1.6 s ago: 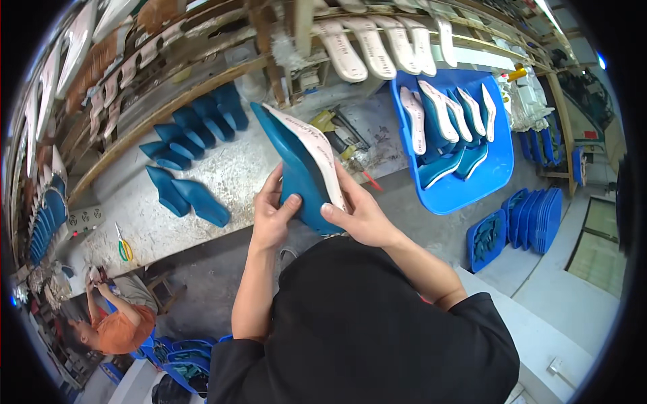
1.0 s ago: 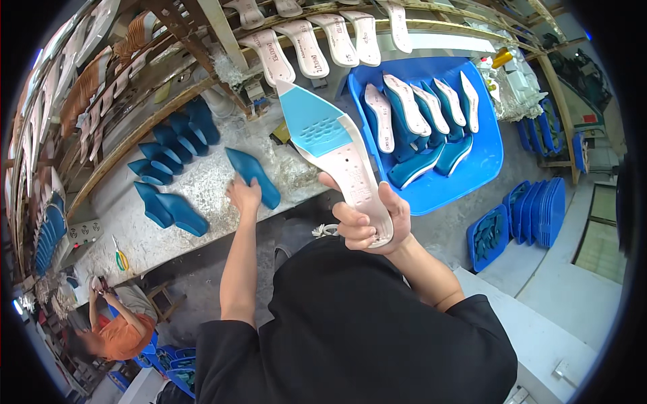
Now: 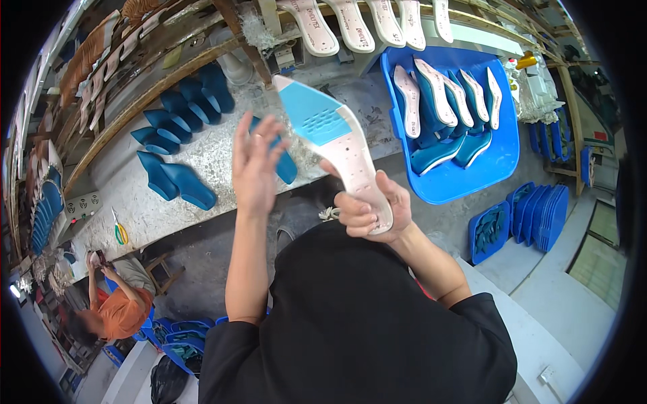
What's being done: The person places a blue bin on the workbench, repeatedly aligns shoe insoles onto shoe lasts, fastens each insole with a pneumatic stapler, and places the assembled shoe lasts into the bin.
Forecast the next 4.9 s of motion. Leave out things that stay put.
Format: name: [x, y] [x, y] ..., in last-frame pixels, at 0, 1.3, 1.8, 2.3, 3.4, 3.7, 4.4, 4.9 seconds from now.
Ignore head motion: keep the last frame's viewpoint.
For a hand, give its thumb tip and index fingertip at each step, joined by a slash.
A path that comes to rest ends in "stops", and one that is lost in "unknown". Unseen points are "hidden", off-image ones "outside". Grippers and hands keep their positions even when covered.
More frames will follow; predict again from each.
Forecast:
yellow pneumatic stapler: [309, 108] [309, 108] [309, 108] [309, 108] [306, 121] [315, 103] [322, 107] [322, 107]
teal shoe last: [280, 159] [242, 140] [223, 146] [265, 167] [240, 193] [257, 188] [474, 162] [478, 166]
pink insole board: [339, 151] [272, 182] [273, 191] [246, 171] [210, 191] [227, 186] [496, 152] [491, 155]
left hand: [261, 136]/[260, 114] [208, 137]/[239, 129] [210, 145]/[237, 143] [192, 134]/[201, 135] [181, 158]/[187, 159] [189, 150]/[198, 153] [162, 34]/[172, 36] [127, 116]/[147, 115]
right hand: [381, 168]/[322, 166] [311, 235]/[312, 176] [305, 242]/[312, 186] [300, 142]/[320, 102] [290, 127]/[294, 127] [307, 116]/[317, 94] [472, 158]/[487, 161] [464, 124]/[472, 124]

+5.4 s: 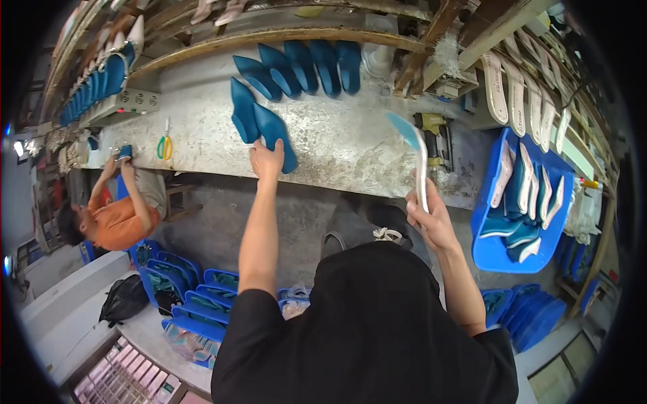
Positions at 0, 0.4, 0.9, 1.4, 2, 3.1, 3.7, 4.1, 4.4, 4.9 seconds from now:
yellow pneumatic stapler: [435, 138] [435, 138] [435, 138] [435, 138] [435, 138] [415, 174] [440, 137] stops
teal shoe last: [275, 135] [367, 161] [404, 191] [410, 142] [396, 134] [331, 129] [396, 187] [473, 220] [505, 218] [493, 244]
pink insole board: [418, 157] [409, 133] [459, 171] [487, 229] [460, 204] [370, 163] [382, 169] [496, 201] [513, 225] [507, 243]
left hand: [276, 141]/[261, 142] [364, 174]/[362, 148] [442, 218]/[436, 167] [509, 195]/[520, 198] [478, 158]/[482, 159] [358, 121]/[361, 124] [363, 120]/[370, 126] [484, 155]/[480, 167] [450, 166]/[446, 164] [214, 11]/[223, 22]
right hand: [407, 201]/[416, 169] [404, 175]/[405, 148] [463, 242]/[474, 190] [451, 270]/[488, 232] [438, 254]/[473, 214] [414, 193]/[406, 181] [434, 148]/[447, 130] [481, 235]/[497, 216] [497, 223]/[510, 234] [485, 199]/[503, 186]

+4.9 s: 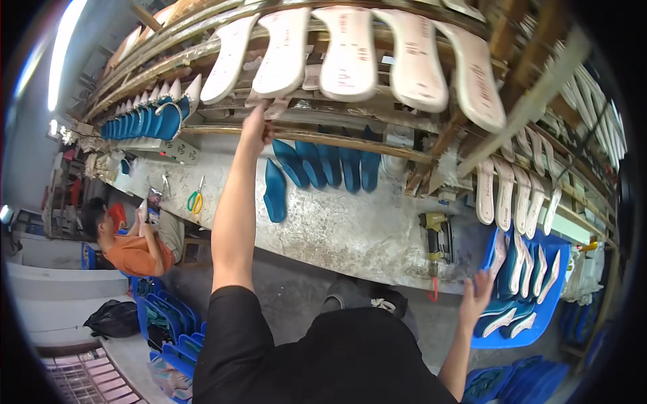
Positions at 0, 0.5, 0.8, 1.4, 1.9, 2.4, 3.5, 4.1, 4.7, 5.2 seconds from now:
yellow pneumatic stapler: [436, 235] [436, 235] [436, 235] [436, 235] [436, 235] [436, 235] [436, 235] [431, 224] [395, 258] [432, 222]
teal shoe last: [275, 191] [275, 191] [269, 189] [412, 261] [436, 319] [427, 308] [395, 259] [376, 259] [347, 268] [371, 270]
pink insole board: [273, 106] [348, 165] [359, 191] [433, 247] [455, 292] [445, 285] [383, 267] [366, 264] [358, 252] [356, 255]
left hand: [262, 103]/[268, 115] [309, 233]/[313, 222] [273, 194]/[264, 189] [414, 290]/[415, 255] [479, 262]/[481, 263] [459, 254]/[465, 254] [368, 218]/[374, 222] [348, 214]/[354, 218] [353, 213]/[356, 215] [356, 230]/[362, 227]
right hand: [469, 282]/[487, 269] [340, 189]/[334, 170] [377, 205]/[342, 194] [427, 305]/[440, 256] [435, 333]/[462, 287] [427, 326]/[456, 283] [392, 315]/[404, 270] [423, 238]/[440, 224] [394, 272]/[388, 268] [427, 234]/[437, 218]

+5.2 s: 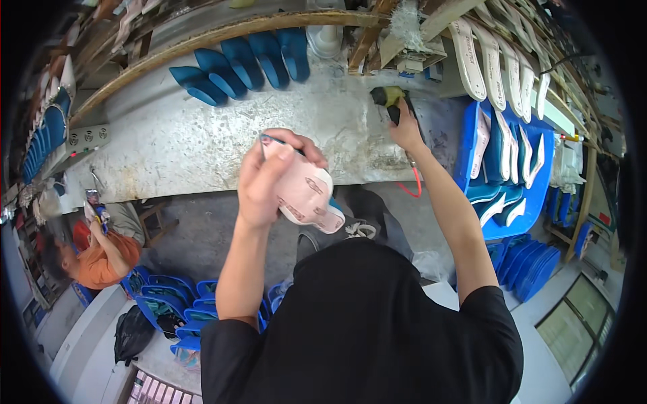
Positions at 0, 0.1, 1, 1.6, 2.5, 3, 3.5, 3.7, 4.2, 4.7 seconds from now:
teal shoe last: [332, 203] [348, 206] [485, 186] [478, 190] stops
teal shoe last: [294, 54] [294, 54] [294, 54] [294, 54] [294, 54] [294, 54] [313, 82] [372, 155] [495, 276] [476, 197]
pink insole board: [301, 189] [318, 194] [496, 181] [488, 195] stops
pink insole board: hidden hidden hidden hidden outside [414, 132] [446, 167] [428, 163] [497, 232] [475, 220]
left hand: [286, 153]/[295, 144] [304, 160]/[314, 148] [467, 163]/[464, 153] outside outside [304, 94]/[301, 98] [308, 84]/[303, 78] [364, 174]/[360, 144] [535, 208]/[524, 195] [513, 198]/[511, 190]
right hand: [392, 120]/[401, 98] [391, 126]/[402, 102] [475, 178]/[498, 188] [412, 149]/[433, 125] [306, 41]/[307, 33] [410, 132]/[400, 98] [440, 198]/[440, 161] [421, 194]/[430, 152] [459, 272]/[495, 206] [439, 264]/[480, 198]

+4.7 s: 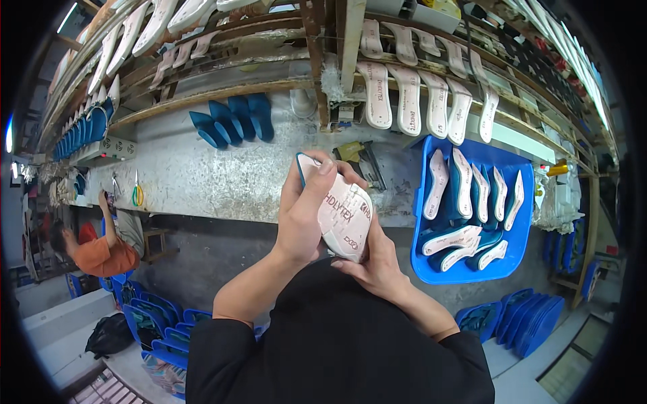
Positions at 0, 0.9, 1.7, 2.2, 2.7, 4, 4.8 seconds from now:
yellow pneumatic stapler: [358, 162] [349, 153] [311, 191] [360, 165] stops
teal shoe last: [301, 174] [273, 194] [230, 205] [341, 221] [505, 231] hidden hidden
teal shoe last: [261, 116] [261, 116] [261, 116] [261, 116] [261, 116] [261, 116] [278, 167]
pink insole board: [342, 212] [256, 192] [248, 201] [328, 223] [513, 230] [500, 234] [500, 234]
pink insole board: [202, 45] hidden hidden hidden hidden [177, 81] [275, 140]
left hand: [324, 166]/[332, 164] [233, 154]/[237, 155] [234, 167]/[236, 169] [300, 175]/[307, 179] [426, 209]/[415, 191] [200, 122]/[203, 131] [265, 176]/[274, 162]
right hand: [333, 265]/[365, 202] [343, 167]/[357, 154] [300, 201]/[300, 193] [348, 210]/[348, 188] [497, 233]/[512, 242] [201, 120]/[224, 96] [274, 180]/[304, 157]

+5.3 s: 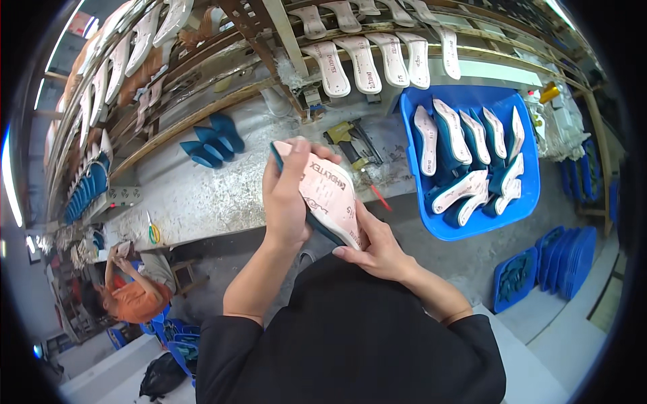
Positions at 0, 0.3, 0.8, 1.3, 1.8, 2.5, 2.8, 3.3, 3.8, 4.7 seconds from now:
yellow pneumatic stapler: [350, 143] [350, 143] [350, 143] [346, 138] [293, 192] [343, 139] [349, 139] stops
teal shoe last: [318, 224] [337, 240] [312, 238] [293, 211] [261, 223] [296, 208] [394, 204] [424, 170] hidden hidden
pink insole board: [326, 192] [337, 208] [304, 206] [255, 195] [244, 197] [293, 197] [418, 176] [453, 161] [438, 180] [244, 170]
pink insole board: hidden [149, 92] [149, 92] [149, 92] [149, 92] [149, 92] [149, 92] [149, 92] [149, 92] [185, 118]
left hand: [298, 143]/[308, 141] [308, 162]/[316, 165] [270, 164]/[279, 164] [237, 171]/[241, 172] [237, 170]/[241, 170] [259, 168]/[268, 169] [366, 127]/[386, 142] [420, 166]/[420, 164] [275, 104]/[278, 99] [192, 149]/[195, 148]
right hand: [337, 252]/[351, 192] [347, 263]/[360, 206] [325, 258]/[335, 202] [337, 153]/[351, 131] [280, 205]/[279, 200] [344, 159]/[354, 141] [406, 216]/[421, 188] [432, 191]/[460, 176] [437, 206]/[453, 196] [209, 140]/[219, 124]

